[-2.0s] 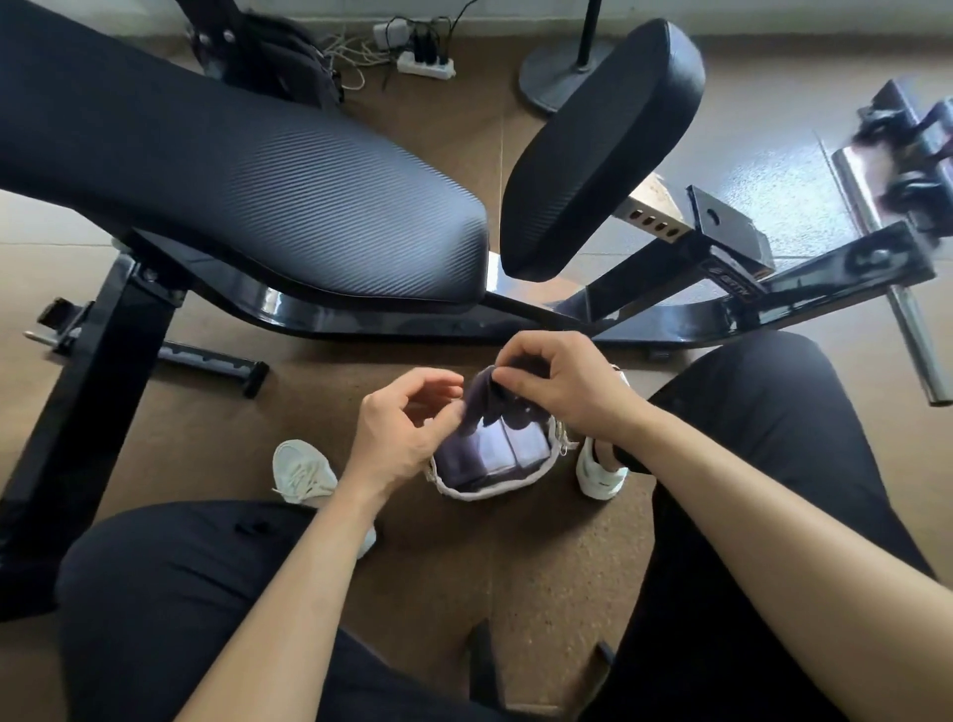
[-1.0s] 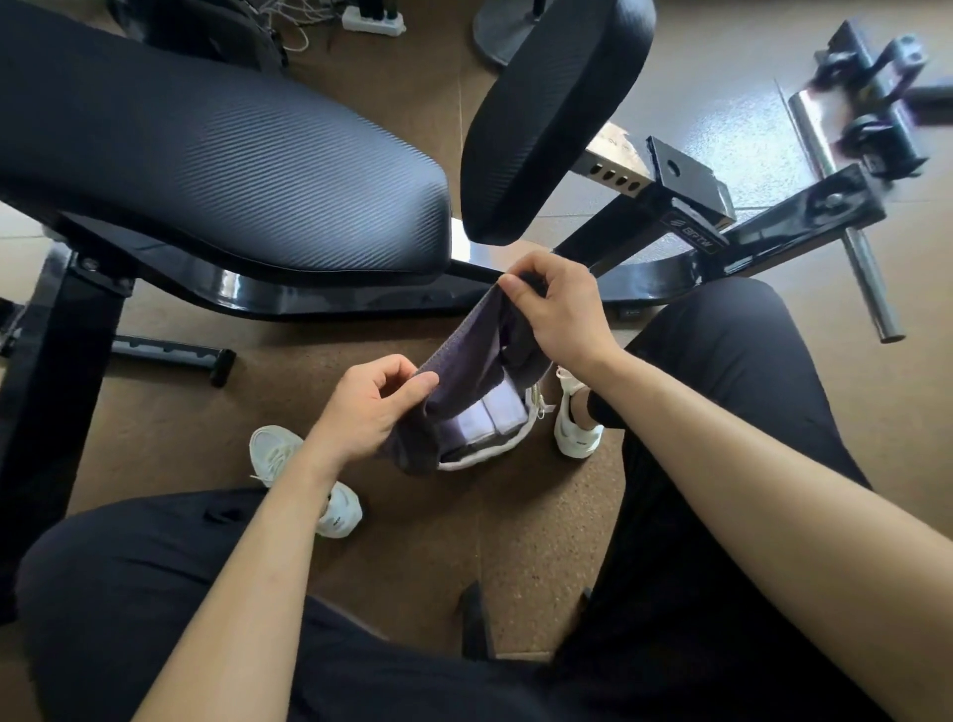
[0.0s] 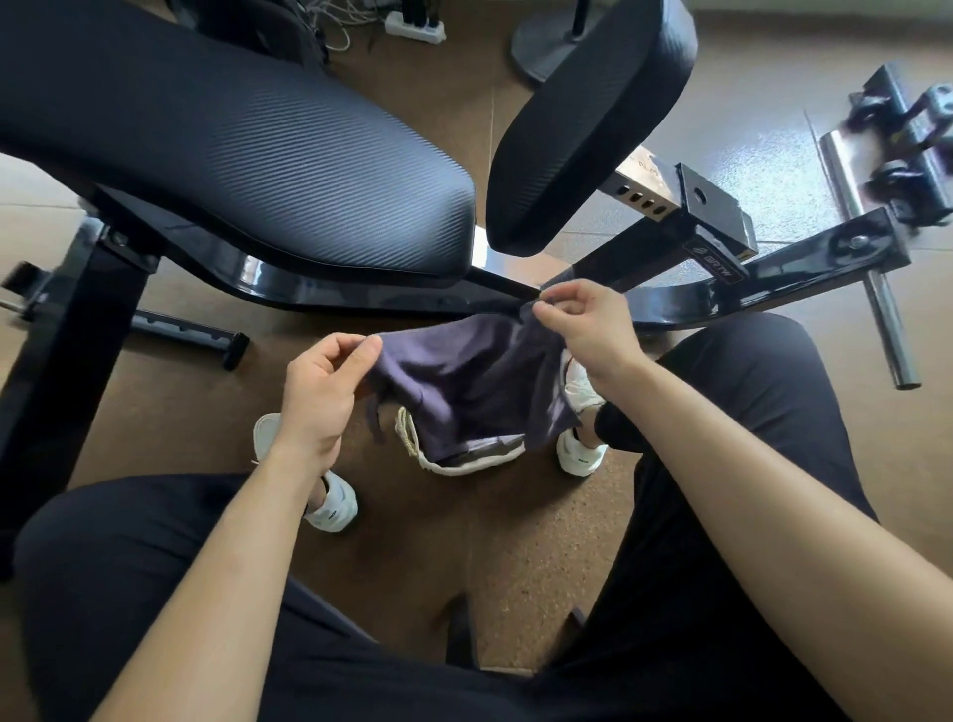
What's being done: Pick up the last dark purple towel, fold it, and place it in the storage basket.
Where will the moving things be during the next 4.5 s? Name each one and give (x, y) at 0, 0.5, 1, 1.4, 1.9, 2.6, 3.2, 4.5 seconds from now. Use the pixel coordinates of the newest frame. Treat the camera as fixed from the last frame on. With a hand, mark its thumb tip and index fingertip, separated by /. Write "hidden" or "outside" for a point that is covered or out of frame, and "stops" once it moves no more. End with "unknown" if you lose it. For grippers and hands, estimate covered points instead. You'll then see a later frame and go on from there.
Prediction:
dark purple towel: (474, 380) (446, 414) (437, 411) (409, 420) (412, 438) (370, 405) (402, 355) (419, 333)
left hand: (373, 344)/(380, 347) (432, 363)/(433, 352) (424, 363)/(426, 351) (415, 382)/(420, 376) (390, 379)/(393, 371) (244, 341)/(242, 335) (279, 318)/(278, 313) (317, 305)/(317, 310)
right hand: (540, 307)/(541, 302) (458, 356)/(453, 355) (457, 379)/(426, 359) (430, 392)/(419, 368) (445, 430)/(428, 413) (499, 385)/(492, 359) (517, 315)/(520, 310) (489, 258)/(489, 258)

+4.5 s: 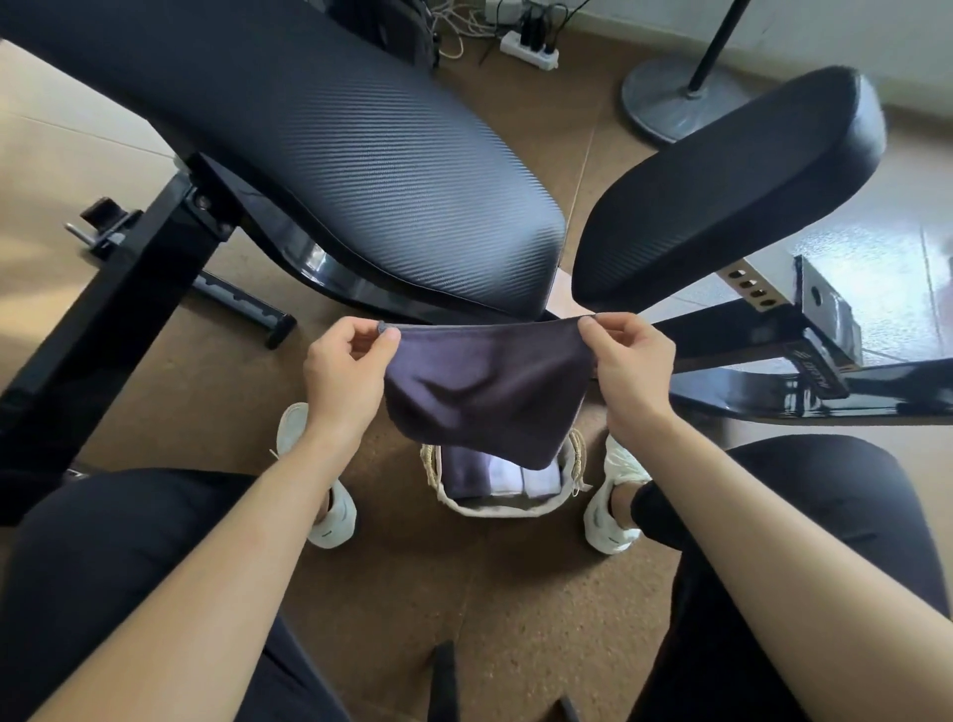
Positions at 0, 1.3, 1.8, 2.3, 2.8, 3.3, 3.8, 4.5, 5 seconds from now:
dark purple towel: (488, 384) (471, 390) (465, 387) (512, 408) (473, 401) (429, 381) (461, 370) (492, 385) (496, 391)
left hand: (390, 330)/(388, 334) (457, 363)/(460, 352) (404, 340)/(404, 331) (495, 403)/(490, 362) (469, 345)/(476, 348) (332, 290)/(353, 300) (321, 312)/(329, 328) (443, 356)/(440, 344) (495, 373)/(488, 355)
right hand: (583, 322)/(584, 323) (511, 401)/(530, 322) (526, 350)/(526, 343) (508, 369)/(504, 357) (501, 422)/(497, 408) (533, 432)/(525, 419) (582, 342)/(580, 349) (543, 348)/(534, 345) (512, 369)/(500, 348)

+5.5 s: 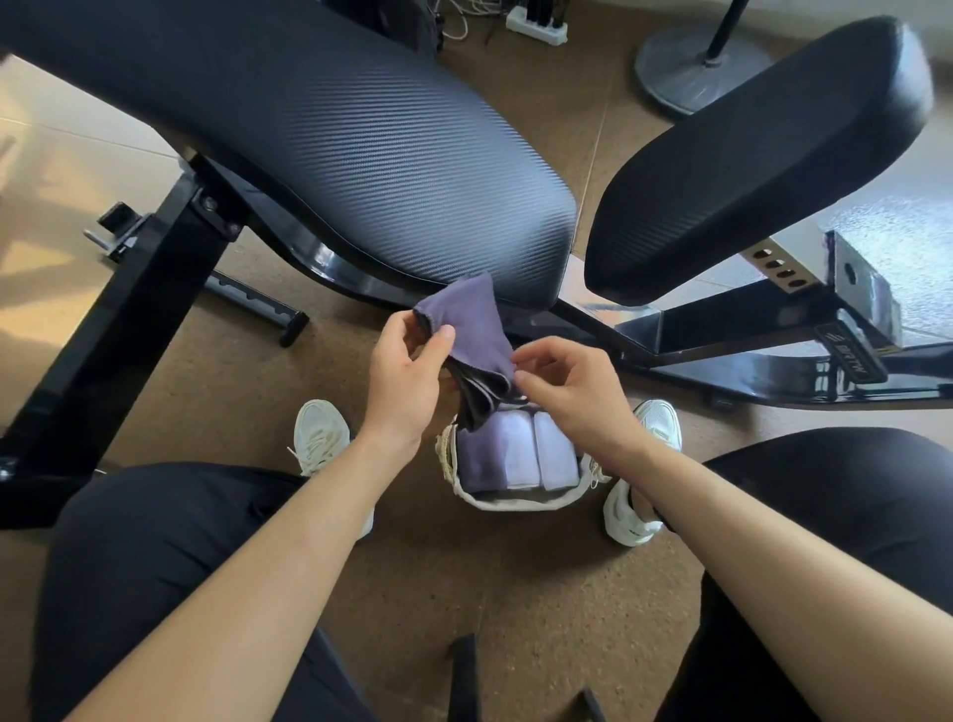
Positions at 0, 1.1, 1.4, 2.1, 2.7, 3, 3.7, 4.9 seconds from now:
dark purple towel: (471, 342) (470, 357) (479, 356) (504, 374) (480, 358) (492, 352) (530, 414) (536, 440)
left hand: (447, 327)/(439, 313) (408, 312)/(420, 305) (408, 312)/(395, 282) (501, 420)/(484, 312) (493, 364)/(457, 297) (471, 360)/(463, 296) (525, 436)/(521, 376) (496, 468)/(491, 420)
right hand: (519, 374)/(511, 360) (517, 390)/(508, 301) (532, 390)/(512, 311) (525, 411)/(524, 297) (496, 428)/(483, 347) (515, 388)/(510, 312) (538, 449)/(536, 371) (542, 475)/(531, 424)

